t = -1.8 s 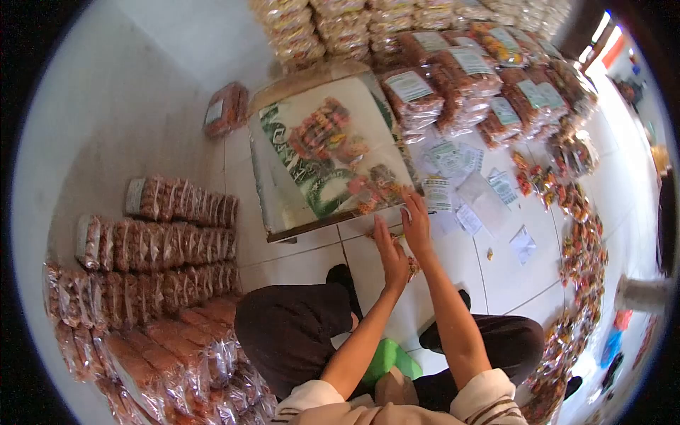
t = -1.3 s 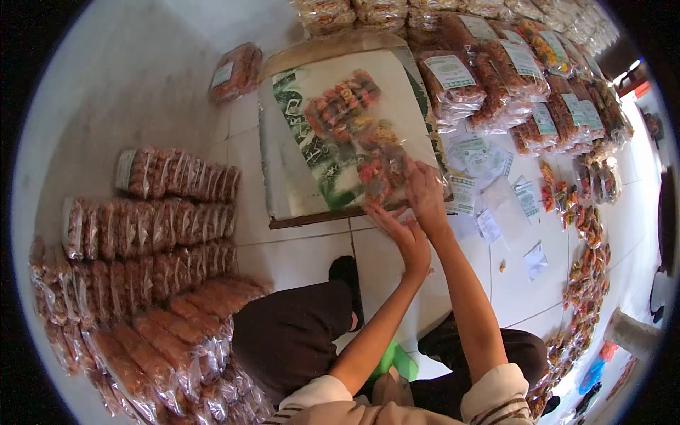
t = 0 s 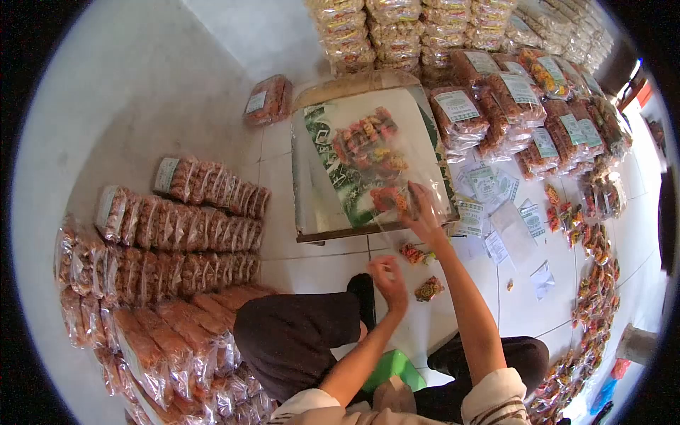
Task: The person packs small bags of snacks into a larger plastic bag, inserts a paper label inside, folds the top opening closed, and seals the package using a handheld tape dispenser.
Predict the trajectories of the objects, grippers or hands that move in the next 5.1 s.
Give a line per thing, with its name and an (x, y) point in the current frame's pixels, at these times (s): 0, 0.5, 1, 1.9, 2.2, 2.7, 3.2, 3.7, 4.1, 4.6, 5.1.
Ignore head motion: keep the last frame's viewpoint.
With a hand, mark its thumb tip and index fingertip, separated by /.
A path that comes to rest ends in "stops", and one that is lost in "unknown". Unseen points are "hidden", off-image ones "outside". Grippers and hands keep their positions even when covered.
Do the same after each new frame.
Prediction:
bunch of small colorful snack packets: (390, 199) (390, 199) (394, 194) (403, 197) (403, 203) (406, 207) (404, 208) (407, 204) (405, 202) (386, 192) (374, 181)
left hand: (393, 260)/(390, 254) (365, 178)/(350, 176) (368, 181)/(352, 174) stops
right hand: (403, 215)/(410, 182) (404, 203)/(407, 178) (406, 198)/(404, 180) (400, 219)/(403, 202) (407, 202)/(421, 188) (422, 202)/(428, 193) (423, 205)/(430, 196) (395, 220)/(410, 208) (405, 215)/(416, 198) (385, 210)/(389, 187) (379, 193)/(386, 167)

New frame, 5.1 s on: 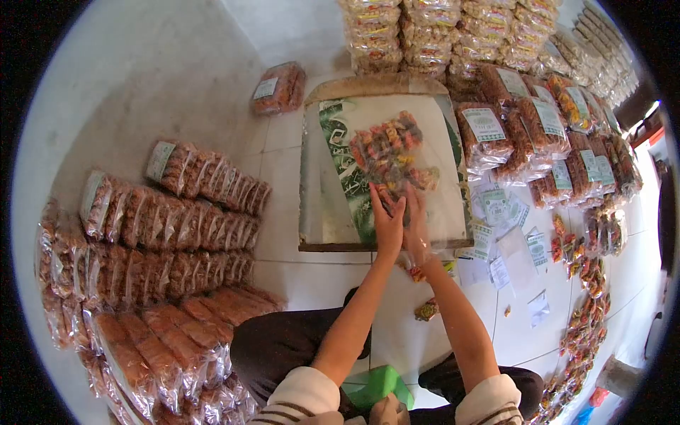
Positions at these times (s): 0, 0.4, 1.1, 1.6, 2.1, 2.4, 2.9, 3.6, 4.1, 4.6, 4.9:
small red-orange snack packet: (414, 272) (414, 272) (414, 272) (414, 272) (414, 272) (414, 272) (416, 270) (457, 313) (462, 351) (439, 299) (445, 289)
small green-brown snack packet: (426, 310) (426, 310) (426, 310) (426, 310) (426, 310) (426, 310) (431, 308) (490, 325) (481, 389) (463, 350) (463, 349)
left hand: (402, 196)/(372, 182) (394, 192)/(361, 175) (391, 191)/(357, 169) (394, 190)/(364, 170) (381, 190)/(359, 184) (391, 279)/(380, 274) (419, 272)/(397, 259) (454, 319)/(455, 293) (470, 373)/(496, 349) (455, 274)/(446, 255) (463, 281)/(445, 263)
right hand: (397, 210)/(408, 183) (407, 188)/(419, 159) (408, 188)/(417, 168) (410, 177)/(411, 169) (433, 240)/(427, 225) (446, 306)/(455, 298) (426, 307)/(441, 312) (496, 305)/(501, 287) (446, 362)/(475, 296) (425, 333)/(481, 288) (430, 322)/(476, 279)

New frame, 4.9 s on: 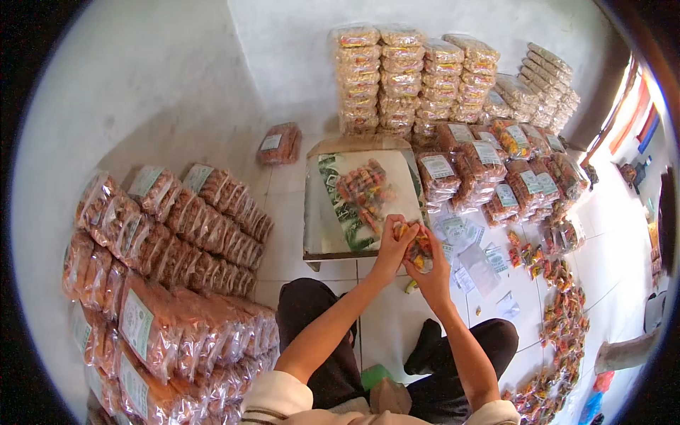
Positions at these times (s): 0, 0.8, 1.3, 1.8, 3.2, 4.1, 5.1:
small red-orange snack packet: (408, 238) (426, 266) (406, 225) (383, 207) hidden hidden hidden
small green-brown snack packet: (421, 249) (432, 269) (415, 226) (389, 210) hidden hidden hidden
small yellow-orange snack packet: hidden hidden hidden hidden hidden (530, 388) (543, 329)
small red-brown snack packet: hidden hidden hidden hidden hidden (513, 407) (563, 326)
left hand: (415, 225)/(405, 221) (406, 249)/(404, 224) (410, 232)/(407, 216) (374, 198)/(349, 192) (510, 336)/(511, 328) (527, 392)/(534, 379) (550, 327)/(551, 302)
right hand: (404, 265)/(425, 230) (427, 267)/(432, 266) (403, 234)/(418, 222) (383, 217)/(392, 195) (513, 400)/(514, 394) (507, 406)/(517, 412) (561, 331)/(570, 318)

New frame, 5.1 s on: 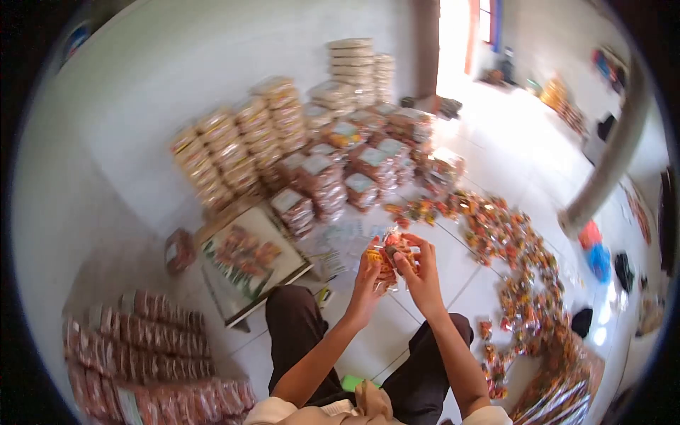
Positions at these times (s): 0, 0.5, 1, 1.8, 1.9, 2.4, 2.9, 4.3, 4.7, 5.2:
small yellow-orange snack packet: (380, 266) (266, 277) (269, 287) (291, 257) (291, 254) (279, 246) (287, 261) stops
small red-brown snack packet: (398, 251) (275, 272) (276, 285) (295, 260) (296, 256) (284, 248) (292, 261) stops
left hand: (378, 261)/(377, 241) (249, 272)/(257, 245) (257, 277)/(257, 268) (280, 253)/(275, 242) (282, 253)/(278, 243) (266, 242)/(269, 243) (267, 249)/(268, 250) (272, 242)/(275, 239) (267, 245)/(267, 240) (263, 244)/(265, 240)
right hand: (396, 256)/(405, 239) (269, 299)/(275, 255) (273, 298)/(276, 272) (290, 256)/(291, 257) (289, 253)/(296, 253) (280, 248)/(284, 245) (283, 265)/(297, 259) (285, 259)/(291, 261) (287, 260)/(290, 261) (292, 254)/(288, 259)

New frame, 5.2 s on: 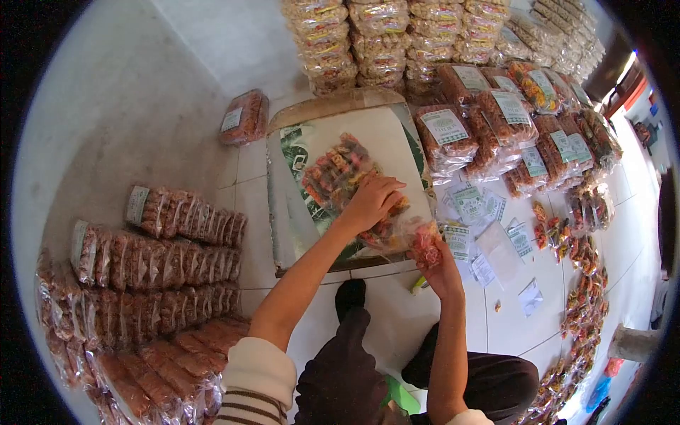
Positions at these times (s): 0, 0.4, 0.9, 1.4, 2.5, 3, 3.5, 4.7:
small yellow-orange snack packet: (424, 242) (446, 246) (444, 257) (425, 224) (394, 219) hidden hidden hidden
small red-brown snack packet: (427, 252) (448, 255) (447, 267) (428, 233) (399, 229) hidden hidden hidden
left hand: (399, 194)/(402, 184) (399, 195)/(404, 184) (422, 243)/(425, 213) (420, 235)/(426, 209) (379, 202)/(384, 183) (379, 194)/(380, 171) (388, 204)/(390, 183) (373, 186)/(376, 167)
right hand: (438, 238)/(425, 236) (455, 249)/(445, 243) (460, 264)/(447, 259) (414, 232)/(435, 219) (384, 226)/(399, 206) (375, 216)/(393, 198) (384, 227)/(399, 197) (401, 257)/(410, 234)

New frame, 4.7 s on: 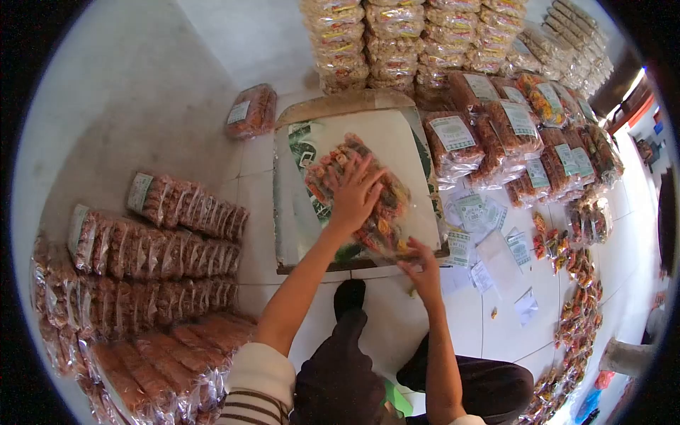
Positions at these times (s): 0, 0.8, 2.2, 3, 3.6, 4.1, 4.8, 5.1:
large clear plastic bag of snack packets: (363, 197) (361, 199) (356, 182) (359, 181) (358, 183) (356, 185) (356, 186) (369, 185)
left hand: (382, 187)/(385, 169) (318, 204)/(307, 199) (329, 166)/(328, 154) (350, 174)/(335, 152) (384, 182)/(383, 159) (390, 193)/(385, 161) (346, 199)/(322, 190) (357, 204)/(338, 192)
right hand: (404, 259)/(414, 237) (389, 245)/(390, 226) (361, 194)/(360, 173) (369, 199)/(374, 176) (391, 211)/(402, 190) (389, 205)/(393, 196) (374, 247)/(376, 226) (372, 232)/(372, 213)

